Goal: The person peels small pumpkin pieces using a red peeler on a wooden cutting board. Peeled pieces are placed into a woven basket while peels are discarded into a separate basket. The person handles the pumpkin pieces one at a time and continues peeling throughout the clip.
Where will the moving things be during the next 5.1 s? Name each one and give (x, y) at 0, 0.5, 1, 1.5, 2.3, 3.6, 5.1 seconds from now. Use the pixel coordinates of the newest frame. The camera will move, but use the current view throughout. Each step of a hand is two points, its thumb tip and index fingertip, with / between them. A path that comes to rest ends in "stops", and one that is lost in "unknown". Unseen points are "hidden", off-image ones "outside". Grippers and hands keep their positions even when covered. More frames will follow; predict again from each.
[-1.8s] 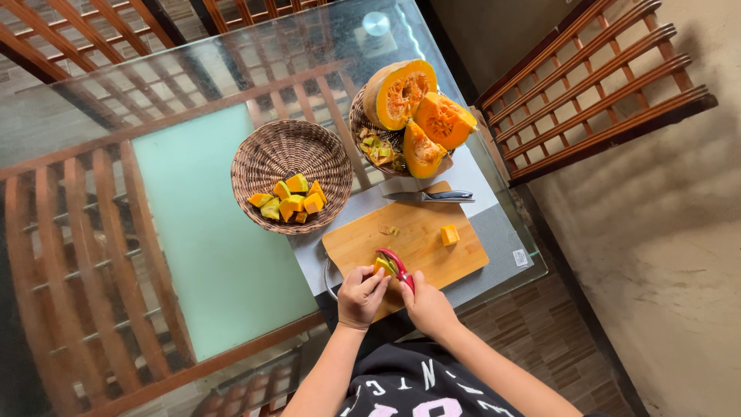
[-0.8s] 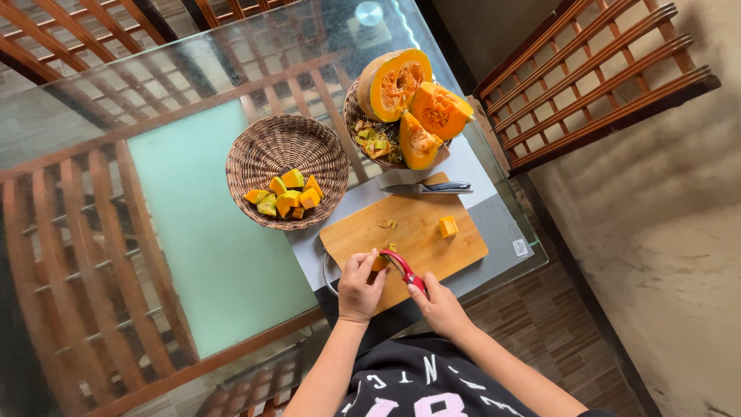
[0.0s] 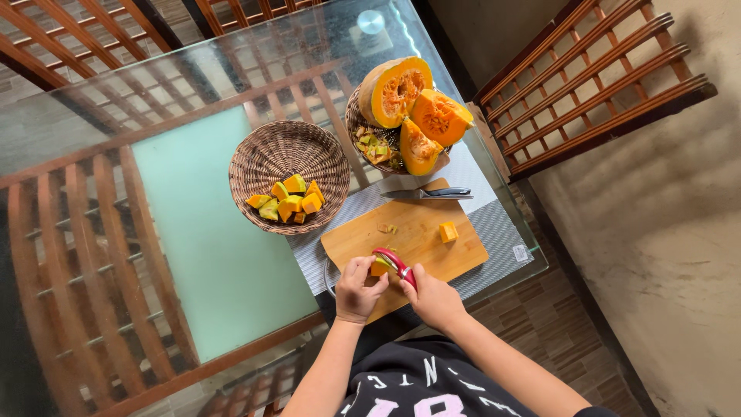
red peeler: (402, 268) (400, 265) (399, 262) (399, 273) (396, 265) (391, 252) (397, 270)
left hand: (384, 272)/(374, 258) (380, 280)/(370, 262) (377, 275)/(375, 255) (385, 275)/(372, 268) (385, 274)/(372, 265) (379, 292)/(375, 281) (382, 282)/(372, 269)
right hand: (401, 282)/(415, 279) (404, 281)/(416, 277) (401, 276)/(400, 278) (403, 290)/(413, 283) (398, 284)/(413, 276) (396, 259)/(383, 255) (397, 285)/(411, 283)

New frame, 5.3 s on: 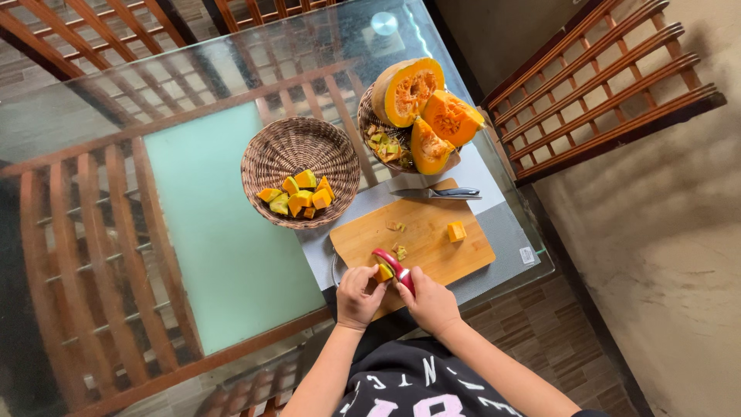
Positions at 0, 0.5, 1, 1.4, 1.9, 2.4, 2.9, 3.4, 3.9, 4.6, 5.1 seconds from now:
red peeler: (397, 269) (403, 277) (408, 267) (415, 262) (405, 257) (411, 253) (441, 245) (439, 247) (435, 247) (429, 236) (435, 216)
small pumpkin piece: (383, 272) (381, 272) (379, 274) (361, 257) stops
bunch of pumpkin peel scraps: (397, 227) (397, 227) (397, 227) (397, 227) hidden hidden hidden hidden hidden (403, 254) (394, 151)
left hand: (384, 282)/(376, 269) (386, 279)/(373, 270) (385, 281)/(373, 271) (370, 268)/(354, 249) (394, 256)/(388, 251) (397, 254)/(392, 246) (419, 269)/(410, 224) (409, 266)/(409, 247) (402, 254)/(404, 247) (401, 255)/(397, 253) (398, 155)/(389, 147)
right hand: (398, 286)/(414, 283) (405, 295)/(416, 291) (408, 287)/(424, 281) (415, 278)/(430, 264) (404, 278)/(423, 264) (408, 272)/(429, 260) (434, 259)/(443, 258) (434, 264)/(440, 264) (430, 264)/(437, 264) (428, 256)/(432, 254) (435, 236)/(438, 235)

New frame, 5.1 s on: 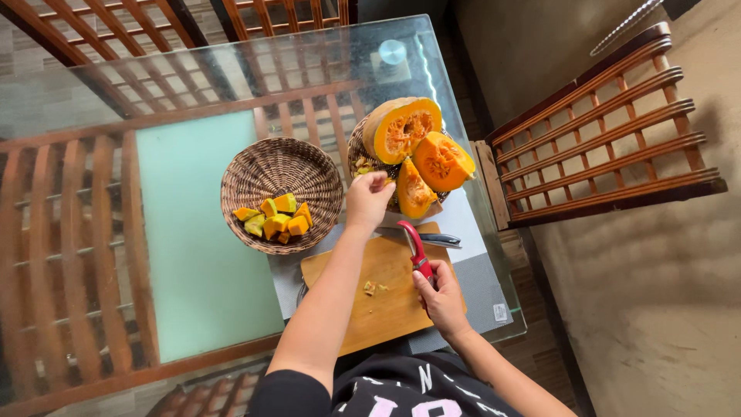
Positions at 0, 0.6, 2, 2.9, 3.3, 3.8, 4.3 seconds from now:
red peeler: (419, 254) (428, 254) (408, 282) (395, 283) (426, 188) (426, 172) (421, 241)
bunch of pumpkin peel scraps: (374, 287) (374, 287) (365, 309) (321, 292) (357, 226) (378, 186) hidden
left hand: (392, 186)/(384, 177) (386, 209)/(388, 198) (375, 304)/(376, 299) (332, 286)/(331, 280) (362, 227)/(359, 220) (382, 191)/(377, 177) (379, 276)/(377, 274)
right hand: (416, 274)/(420, 273) (410, 281)/(420, 269) (391, 309)/(401, 293) (382, 306)/(391, 297) (403, 216)/(416, 207) (408, 194)/(418, 189) (403, 265)/(411, 253)

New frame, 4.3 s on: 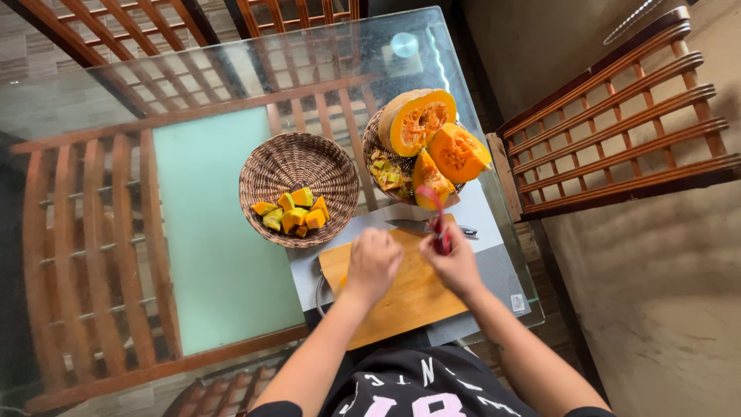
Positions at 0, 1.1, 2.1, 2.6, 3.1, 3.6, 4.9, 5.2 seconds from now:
red peeler: (440, 222) (427, 268) (427, 257) (409, 262) (407, 261) (414, 257) (395, 257) (396, 258)
small pumpkin piece: (357, 276) (357, 276) (359, 286) (360, 291) (339, 230) (336, 193) (329, 237) (309, 235)
round woven basket with pumpkin chunks: (299, 189) (299, 189) (299, 189) (299, 189) (299, 189) (296, 196) (316, 201) (318, 201)
left hand: (399, 257)/(397, 255) (398, 300)/(392, 291) (399, 188)/(400, 176) (377, 296)/(361, 270) (346, 241)/(335, 214) (318, 235)/(264, 221) (332, 247)/(327, 231) (307, 246)/(297, 234)
right hand: (422, 246)/(430, 234) (412, 291)/(421, 286) (412, 279)/(420, 270) (399, 288)/(404, 276) (395, 287)/(403, 279) (401, 282)/(409, 274) (386, 284)/(391, 271) (387, 284)/(392, 271)

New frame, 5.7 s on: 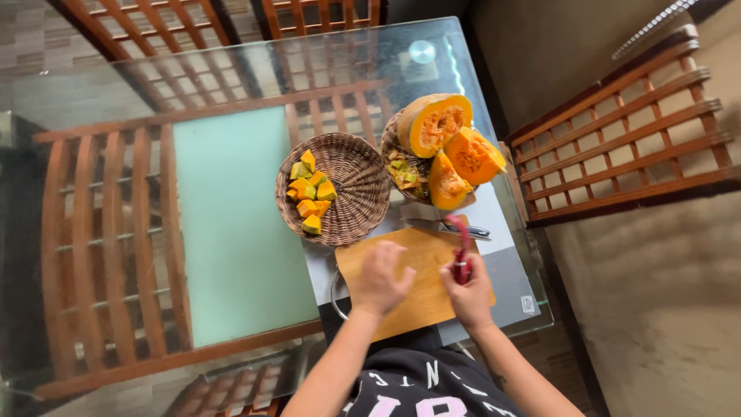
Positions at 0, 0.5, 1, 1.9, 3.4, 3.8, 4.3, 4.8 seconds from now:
red peeler: (462, 251) (496, 264) (438, 253) (429, 274) (422, 263) stops
small pumpkin piece: (464, 269) (466, 263) (406, 260) (408, 261) (406, 261) stops
left hand: (410, 269)/(402, 250) (468, 272)/(468, 247) (407, 262)/(395, 257) (409, 271)/(403, 254) stops
right hand: (444, 269)/(453, 263) (468, 283)/(478, 271) (420, 280)/(426, 264) (426, 288)/(436, 293) (423, 274)/(434, 285) (420, 272)/(434, 278) (419, 272)/(434, 275) (423, 279)/(438, 282)

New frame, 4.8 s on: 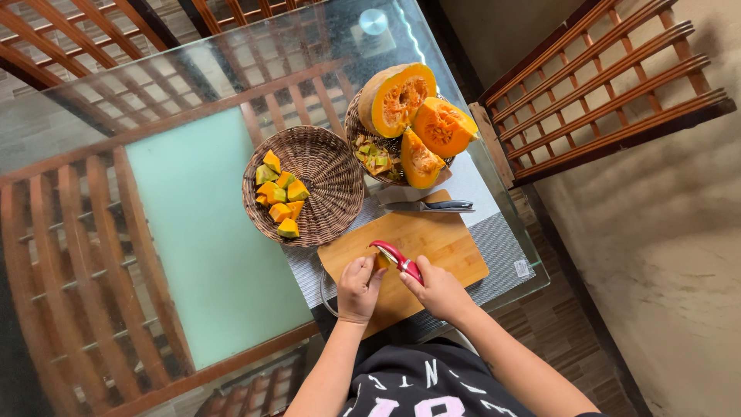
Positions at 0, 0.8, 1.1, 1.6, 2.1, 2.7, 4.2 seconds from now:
red peeler: (401, 259) (400, 256) (402, 254) (403, 265) (404, 262) (401, 256) (402, 275)
left hand: (384, 269)/(375, 254) (385, 271)/(377, 256) (387, 270)/(375, 256) (388, 266)/(376, 248) (389, 266)/(377, 249) (389, 268)/(379, 247) (382, 283)/(369, 269)
right hand: (403, 276)/(420, 275) (401, 272)/(418, 272) (403, 273)/(419, 270) (404, 282)/(417, 285) (403, 276)/(414, 278) (402, 275)/(419, 271) (401, 294)/(415, 295)

